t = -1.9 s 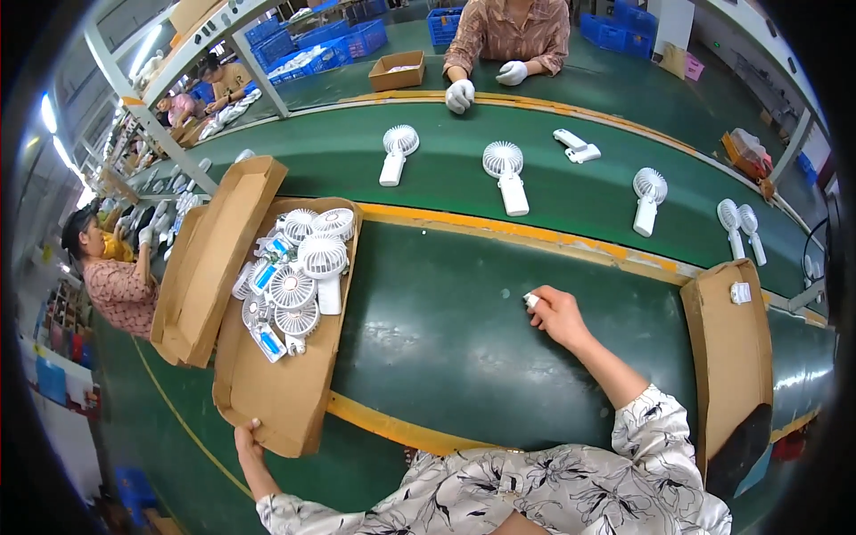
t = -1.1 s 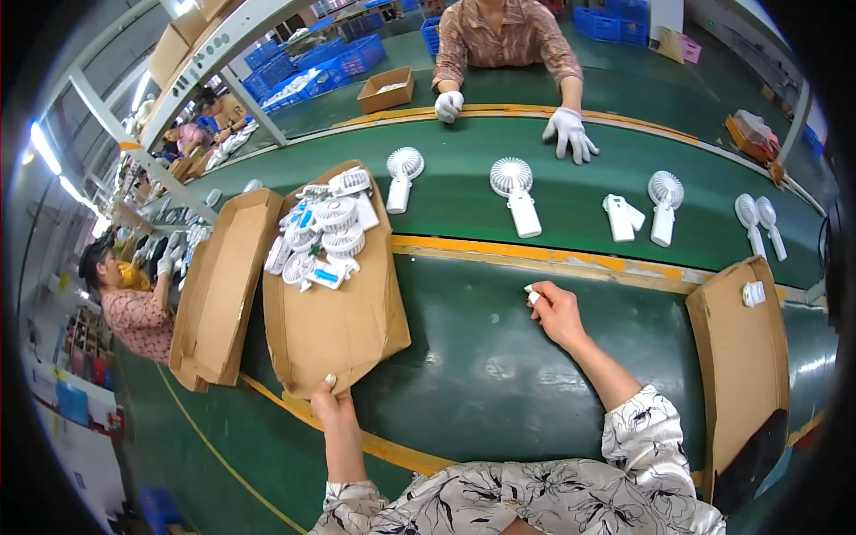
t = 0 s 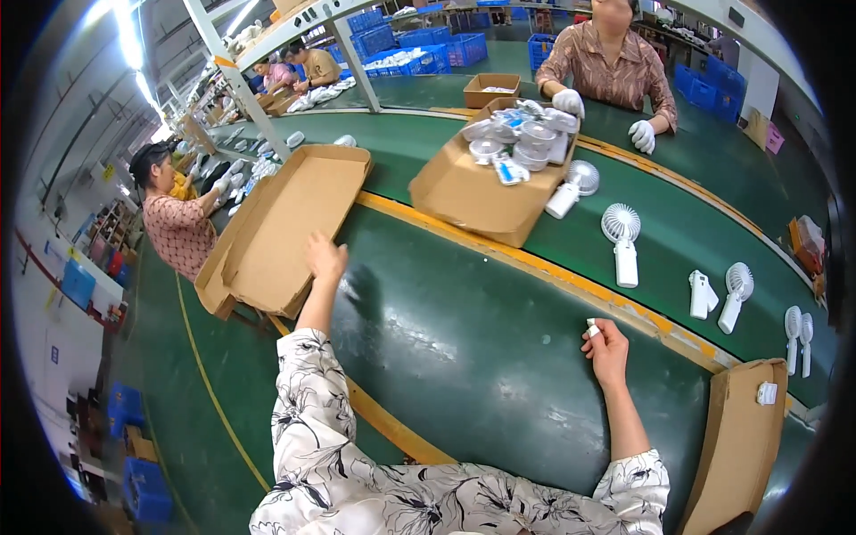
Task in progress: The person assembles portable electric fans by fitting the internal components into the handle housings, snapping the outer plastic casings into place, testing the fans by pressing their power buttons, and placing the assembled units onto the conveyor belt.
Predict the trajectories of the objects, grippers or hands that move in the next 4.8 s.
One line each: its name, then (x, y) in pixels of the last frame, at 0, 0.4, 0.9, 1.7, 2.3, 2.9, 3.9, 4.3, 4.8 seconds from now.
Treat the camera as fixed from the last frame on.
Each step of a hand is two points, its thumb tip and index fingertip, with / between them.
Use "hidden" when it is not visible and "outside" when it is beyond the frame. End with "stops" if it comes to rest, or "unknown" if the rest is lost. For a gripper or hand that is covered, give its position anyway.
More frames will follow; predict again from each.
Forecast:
empty cardboard tray: (296, 229) (320, 234) (319, 302) (419, 280) stops
white plastic handle casing: (766, 393) (766, 393) (766, 393) (766, 393) (762, 395) (770, 359) (721, 328) (717, 326) (676, 369)
white plastic handle casing: (710, 297) (710, 297) (710, 297) (710, 297) (710, 297) (710, 297) (710, 297) (753, 343) (709, 384)
left hand: (340, 250)/(322, 239) (328, 307)/(330, 300) (315, 392)/(317, 383) (570, 397)/(583, 374) (586, 397)/(597, 384) (576, 386)/(586, 378) stops
right hand: (593, 329)/(587, 324) (587, 332)/(582, 326) (585, 328)/(578, 321) (623, 344)/(619, 338) (764, 401)/(774, 382) (779, 363)/(777, 363) (730, 328)/(737, 325) (723, 322)/(729, 321) (673, 359)/(672, 342)

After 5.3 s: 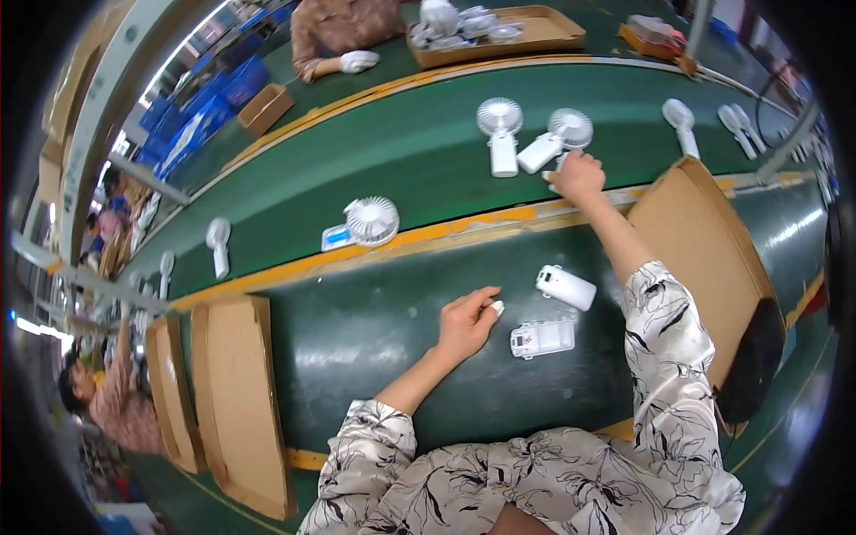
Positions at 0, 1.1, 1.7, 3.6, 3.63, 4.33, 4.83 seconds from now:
shallow cardboard tray: (702, 274) (706, 274) (709, 278) (710, 308) (714, 306) (713, 308) (699, 312)
black pouch: (752, 361) (752, 361) (748, 361) (776, 264) (774, 259) (761, 248) (761, 248)
white plastic handle casing: (559, 177) (566, 290) stops
white handheld fan: (361, 226) (361, 226) (361, 226) (361, 226) (361, 226) (361, 226) (496, 186)
left hand: (492, 305)/(494, 290) (476, 308)/(482, 294) (589, 269)/(603, 247) (653, 389)/(657, 378) (657, 392)/(661, 382) (653, 402)/(669, 384) (541, 375)/(546, 312)
right hand: (550, 174)/(575, 160) (672, 317)/(683, 309) (759, 348)/(773, 365) (794, 254)/(793, 254) (790, 248)/(790, 248) (729, 192)/(728, 170) (510, 206)/(503, 156)

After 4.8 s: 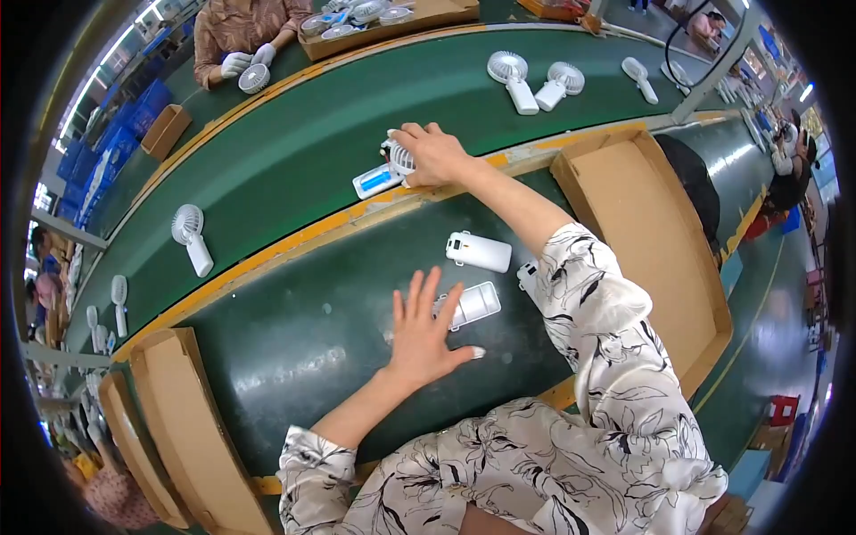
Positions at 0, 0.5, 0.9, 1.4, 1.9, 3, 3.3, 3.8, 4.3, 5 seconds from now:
white plastic handle casing: (469, 305) (553, 260) hidden hidden hidden (541, 271) stops
white plastic handle casing: (530, 277) (584, 280) stops
white plastic handle casing: (479, 251) (538, 228) stops
white handheld fan: (393, 165) (379, 165) (426, 273) (489, 292) (461, 287) (427, 315) (392, 313) (406, 323) (409, 328) (412, 320)
left hand: (473, 351)/(462, 285) (568, 305)/(561, 253) (381, 344)/(363, 317) (471, 363)/(452, 317) (438, 339)/(454, 316) (440, 330)/(439, 324) (399, 315)/(415, 316) (419, 326)/(427, 325) (409, 326)/(423, 321) (407, 319)/(423, 316)
right hand: (410, 183)/(397, 133) (446, 142)/(443, 106) (464, 241)/(480, 188) (505, 250)/(511, 220) (485, 236)/(479, 212) (420, 264)/(415, 254) (443, 295)/(436, 272) (429, 341)/(420, 333) (439, 353)/(431, 347) (445, 333)/(440, 329)

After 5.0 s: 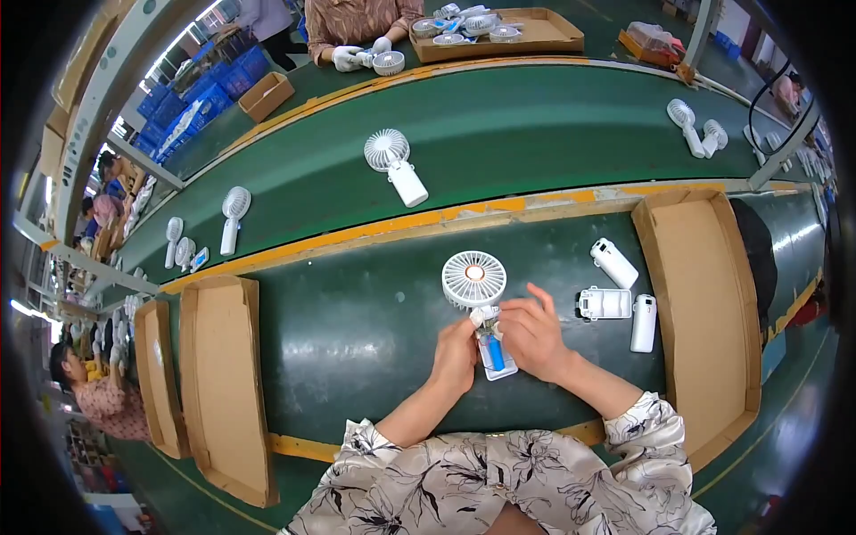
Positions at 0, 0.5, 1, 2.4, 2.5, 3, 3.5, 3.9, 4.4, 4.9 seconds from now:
white handheld fan: (484, 312) (481, 303) (486, 309) (486, 312) (486, 312) (483, 316) (484, 315) (485, 318) (456, 289) (452, 289)
left hand: (475, 314)/(489, 315) (466, 300)/(486, 297) (471, 306)/(491, 300) (470, 311)/(489, 310) (470, 311)/(490, 315) (489, 332)/(495, 329) (486, 326)/(493, 327) (480, 321)/(493, 321) (469, 297)/(474, 291) (466, 299)/(469, 285)
right hand: (507, 334)/(504, 329) (513, 307)/(504, 302) (514, 312)/(505, 307) (514, 330)/(504, 320) (511, 335)/(504, 322) (505, 340)/(503, 329) (506, 334)/(506, 329) (508, 334)/(505, 330) (488, 343)/(500, 294) (485, 338)/(498, 299)

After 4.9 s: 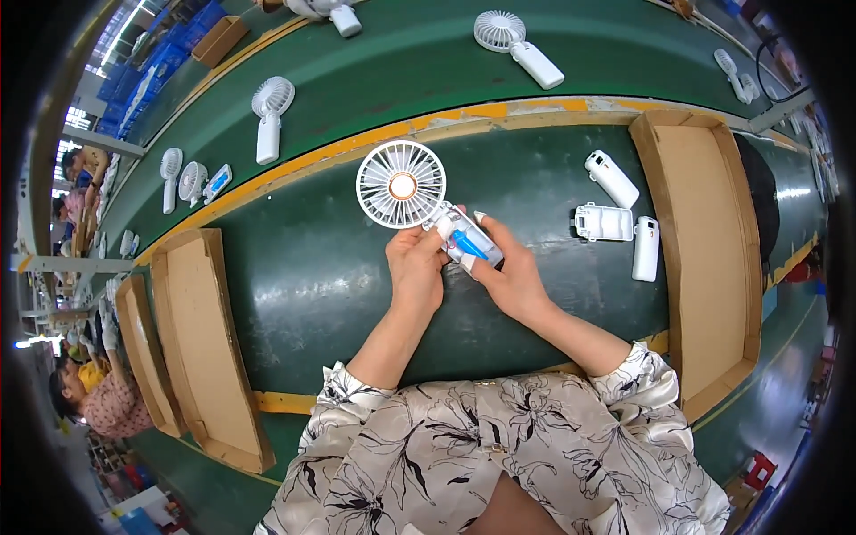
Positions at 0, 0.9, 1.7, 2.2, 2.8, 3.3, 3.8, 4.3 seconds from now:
white plastic handle casing: (611, 179) (611, 179) (624, 161) (614, 161) (530, 207) (517, 204) stops
white handheld fan: (428, 213) (453, 235) (469, 231) (458, 237) (446, 246) (450, 245) (440, 245) (429, 244)
left hand: (445, 223)/(448, 206) (463, 251)/(467, 240) (478, 245)/(487, 239) (464, 253)/(473, 245) (451, 259)/(464, 252) (450, 260)/(462, 251) (443, 260)/(454, 250) (435, 258)/(443, 247)
right hand: (469, 267)/(482, 221) (596, 212)/(603, 179) (633, 177)/(637, 147) (620, 177)/(626, 153) (539, 225)/(559, 184) (517, 233)/(533, 201) (533, 223)/(528, 204) (515, 219)/(514, 207)

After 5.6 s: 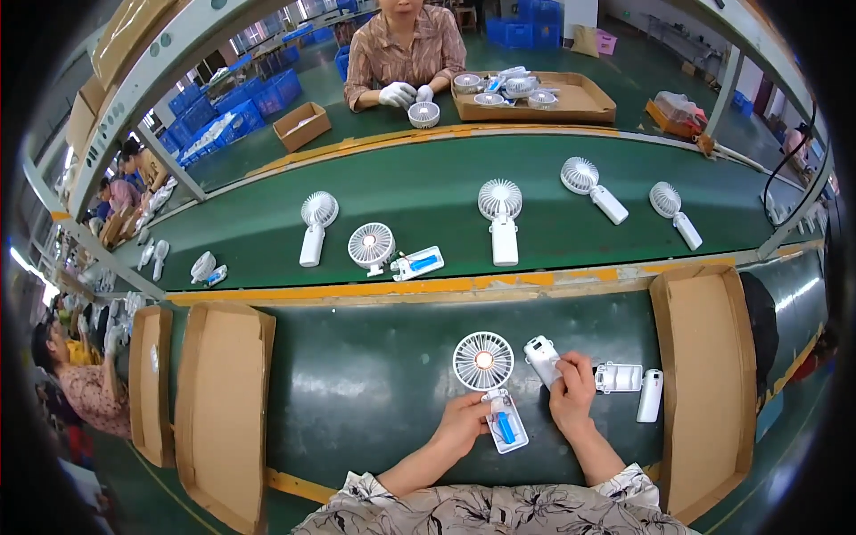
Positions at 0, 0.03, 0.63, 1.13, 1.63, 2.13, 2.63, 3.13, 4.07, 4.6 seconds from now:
white plastic handle casing: (546, 362) (545, 363) (545, 362) (554, 380) (511, 425) (507, 423) (508, 423) (509, 425) (511, 416) (381, 268)
white handheld fan: (494, 389) (493, 389) (494, 395) (497, 396) (496, 393) (495, 392) (493, 391) (493, 388) (495, 382) (381, 245)
left hand: (497, 403)/(505, 398) (496, 403)/(505, 398) (500, 407)/(507, 405) (501, 407)/(510, 403) (481, 384)/(506, 392) (483, 386)/(506, 393) (496, 396)/(506, 396) (497, 399)/(506, 391) (505, 405)/(511, 387) (397, 268)/(376, 259)
right hand: (562, 377)/(560, 366) (562, 376)/(560, 365) (556, 394)/(567, 365) (557, 404)/(575, 371) (518, 452)/(528, 414) (512, 449)/(522, 412) (509, 442)/(527, 411) (503, 429)/(499, 420) (500, 422)/(500, 412) (515, 358)/(516, 349)

